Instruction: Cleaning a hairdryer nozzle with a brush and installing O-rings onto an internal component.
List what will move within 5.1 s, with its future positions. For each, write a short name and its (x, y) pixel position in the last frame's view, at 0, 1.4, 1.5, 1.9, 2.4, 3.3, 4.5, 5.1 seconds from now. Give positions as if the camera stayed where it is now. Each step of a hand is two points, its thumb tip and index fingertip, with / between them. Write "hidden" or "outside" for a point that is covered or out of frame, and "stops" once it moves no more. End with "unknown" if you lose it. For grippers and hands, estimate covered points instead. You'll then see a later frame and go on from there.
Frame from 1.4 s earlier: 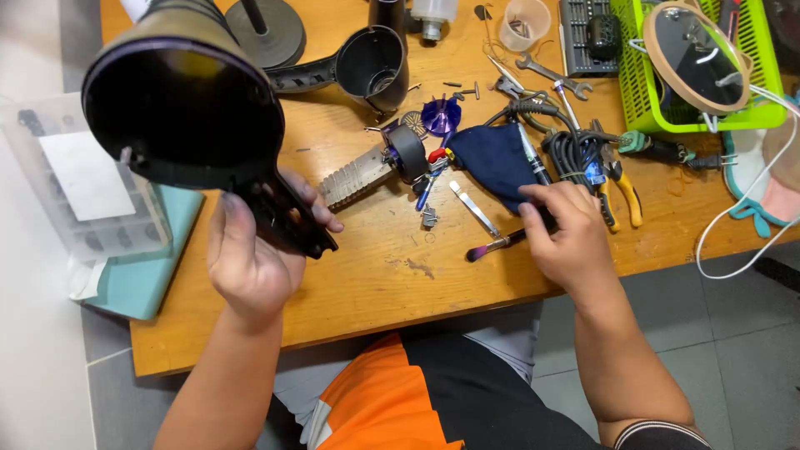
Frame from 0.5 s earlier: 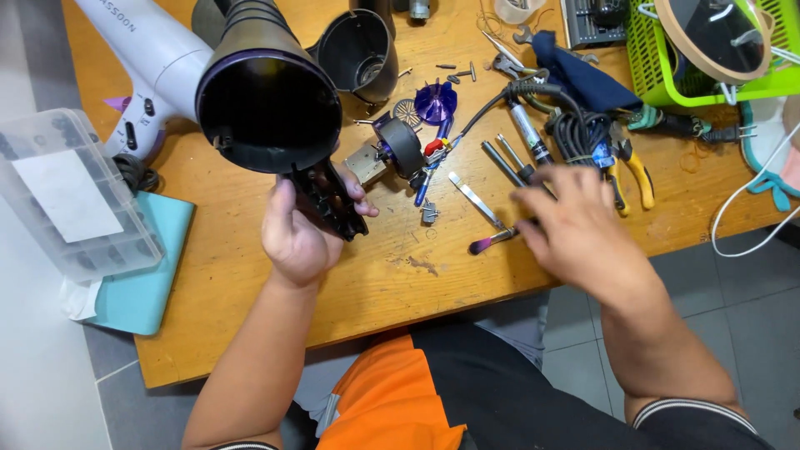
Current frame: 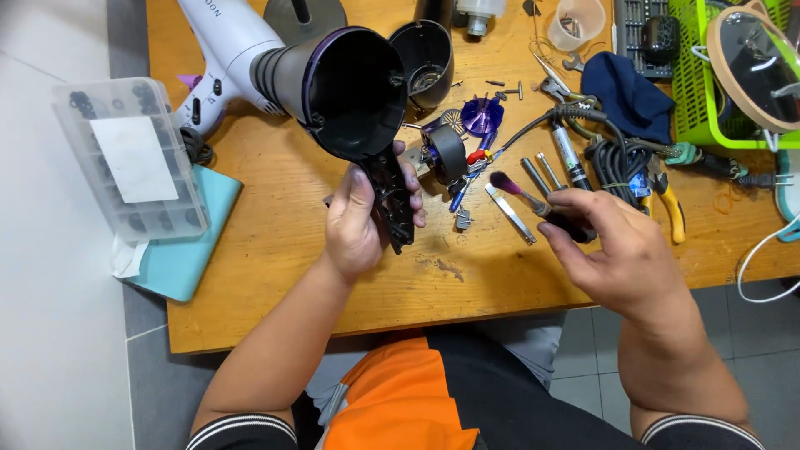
dark grey hairdryer housing: (350, 100) (330, 107) (332, 112) (348, 160) (382, 251) (357, 262) (351, 252) (365, 262)
pink-bristled brush with black handle: (540, 207) (423, 231) (419, 210) (451, 245) (524, 295) (501, 265) (499, 267) (493, 281)
left hand: (362, 171)/(402, 147) (333, 174)/(385, 137) (340, 185)/(390, 145) (386, 220)/(415, 168) (458, 300)/(482, 248) (448, 281)/(443, 224) (445, 274)/(442, 228) (460, 275)/(451, 223)
right hand: (545, 228)/(554, 199) (429, 245)/(420, 227) (426, 231)/(419, 208) (453, 261)/(451, 244) (537, 330)/(535, 292) (513, 269)/(511, 264) (510, 283)/(493, 262) (501, 291)/(490, 276)

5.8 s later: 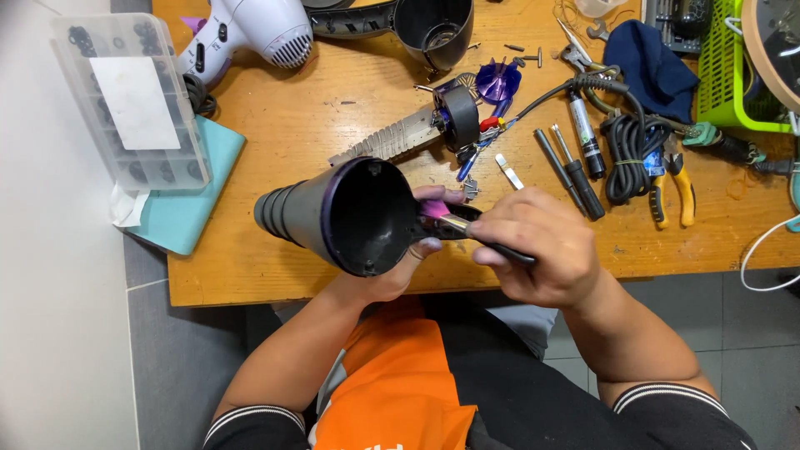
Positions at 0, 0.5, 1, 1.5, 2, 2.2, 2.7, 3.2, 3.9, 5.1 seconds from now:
dark grey hairdryer housing: (356, 217) (311, 225) (312, 224) (314, 218) (323, 230) (321, 222) (328, 228) (346, 227) (334, 212) (345, 186)
pink-bristled brush with black handle: (472, 230) (502, 199) (482, 223) (484, 218) (494, 213) (472, 220) (466, 241) (489, 224) (494, 239) (490, 243)
left hand: (450, 238)/(442, 183) (409, 220)/(399, 159) (420, 230)/(408, 173) (420, 225)/(410, 168) (423, 242)/(415, 179) (426, 234)/(413, 177) (418, 239)/(409, 186) (436, 239)/(430, 189) (421, 239)/(415, 186) (428, 244)/(435, 200)
right hand: (475, 256)/(468, 235) (504, 204)/(500, 193) (487, 233)/(478, 221) (488, 229)/(479, 213) (498, 225)/(491, 211) (472, 229)/(468, 218) (476, 256)/(461, 244) (495, 223)/(487, 222) (505, 248)/(488, 235) (504, 258)/(486, 241)

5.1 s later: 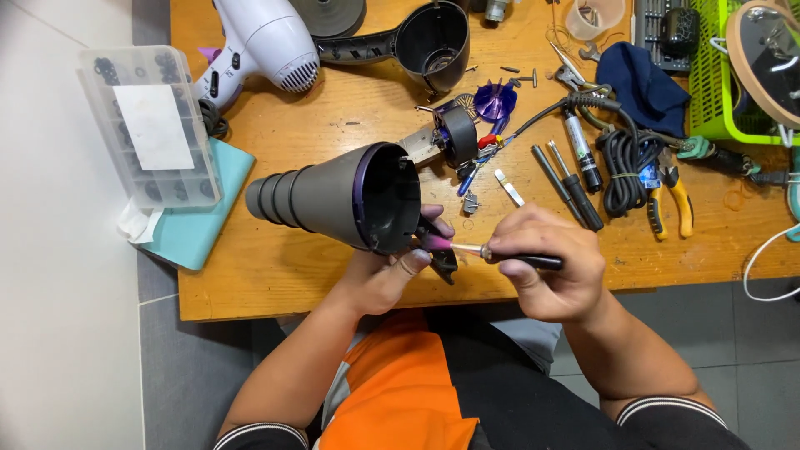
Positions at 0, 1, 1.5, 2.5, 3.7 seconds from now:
dark grey hairdryer housing: (350, 200) (326, 166) (269, 111) (332, 101) (330, 104)
pink-bristled brush with black handle: (489, 252) (477, 249) (502, 244) (475, 238) (513, 213)
left hand: (430, 255)/(436, 212) (404, 231)/(413, 184) (344, 188)/(328, 184) (309, 175)/(280, 146) unknown
right hand: (502, 266)/(485, 250) (484, 272)/(474, 251) (509, 248)/(500, 244) (475, 254)/(466, 252) (509, 247)/(502, 234)

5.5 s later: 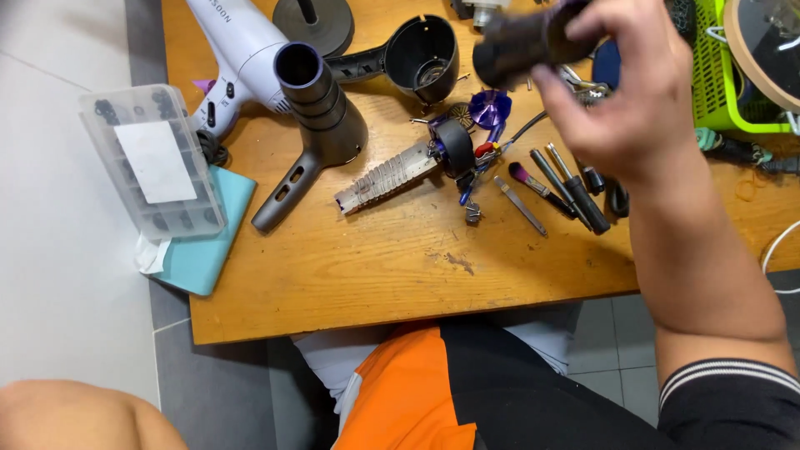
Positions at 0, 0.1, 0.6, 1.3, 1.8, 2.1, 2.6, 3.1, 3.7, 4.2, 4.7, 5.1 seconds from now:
short dark tapered tube: (531, 44) (499, 152) (432, 238) (420, 232) stops
clear plastic compartment box of O-rings: (154, 162) (154, 162) (154, 162) (168, 171) (322, 314) (334, 301) (329, 295) (322, 300) (286, 315) (299, 305) (289, 312) (292, 313)
right hand: (547, 70)/(585, 36) (519, 178)/(565, 112) (437, 252)/(453, 195) (453, 260)/(478, 214) (394, 347)/(382, 335) (364, 325)/(358, 313) (359, 313)/(348, 308) (360, 319)/(344, 311) (322, 258)/(306, 262) (345, 270)/(310, 252) (337, 274)/(312, 257) (337, 285)/(315, 264)

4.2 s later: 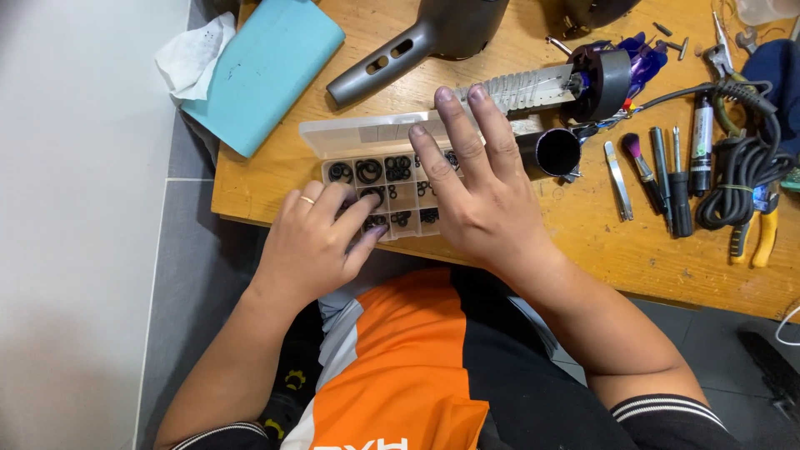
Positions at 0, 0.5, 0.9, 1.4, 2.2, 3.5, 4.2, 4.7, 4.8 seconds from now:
clear plastic compartment box of O-rings: (398, 188) (398, 189) (403, 189) (413, 178) (404, 173) stops
thin black rubber O-ring: hidden hidden hidden (360, 207) (585, 248) (583, 135) (563, 149) stops
left hand: (380, 225)/(374, 197) (364, 222)/(355, 215) (367, 220)/(358, 206) (361, 221)/(361, 214) (581, 252)/(573, 246) (553, 185)/(601, 115) (552, 196)/(574, 139) (548, 195)/(556, 151) (547, 196)/(554, 150)
right hand: (448, 169)/(415, 131) (434, 170)/(417, 138) (432, 183)/(419, 147) (443, 231)/(427, 206) (586, 245)/(576, 249) (590, 135)/(582, 128) (566, 183)/(575, 148) (562, 188)/(576, 153) (563, 187)/(577, 154)

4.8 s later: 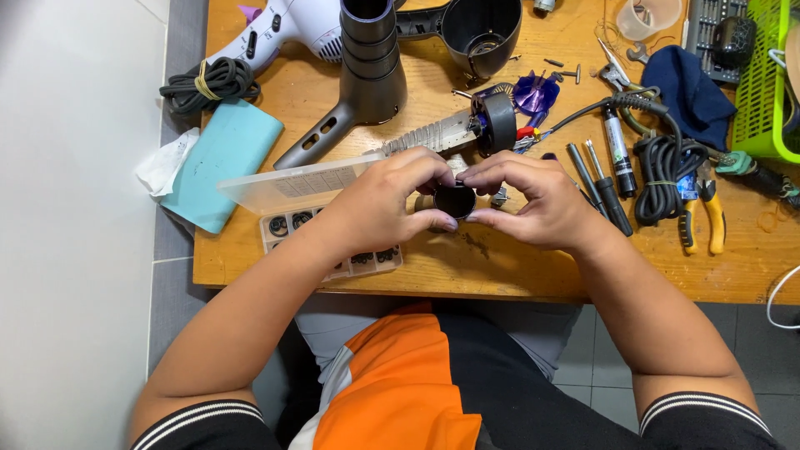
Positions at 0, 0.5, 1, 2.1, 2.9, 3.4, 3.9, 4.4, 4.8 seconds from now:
short dark tapered tube: (449, 200) (448, 201) (445, 197) (448, 186) (448, 186) (450, 186) (459, 186) (459, 186) (456, 193)
thin black rubber O-ring: (458, 184) (457, 185) (451, 177) (472, 332) (460, 204) (457, 191) stops
left hand: (454, 224)/(450, 185) (454, 224)/(447, 190) (454, 217)/(446, 167) (453, 340)/(450, 350) (434, 215)/(441, 225) (434, 196)/(433, 219) (446, 180)/(438, 212) (446, 188)/(449, 205) (446, 189)/(441, 214)
right hand: (465, 213)/(467, 185) (466, 217)/(464, 187) (460, 181)/(454, 174) (488, 340)/(508, 340) (487, 197)/(494, 215) (480, 187)/(489, 212) (490, 191)/(494, 211) (479, 184)/(486, 206) (485, 177)/(490, 198)

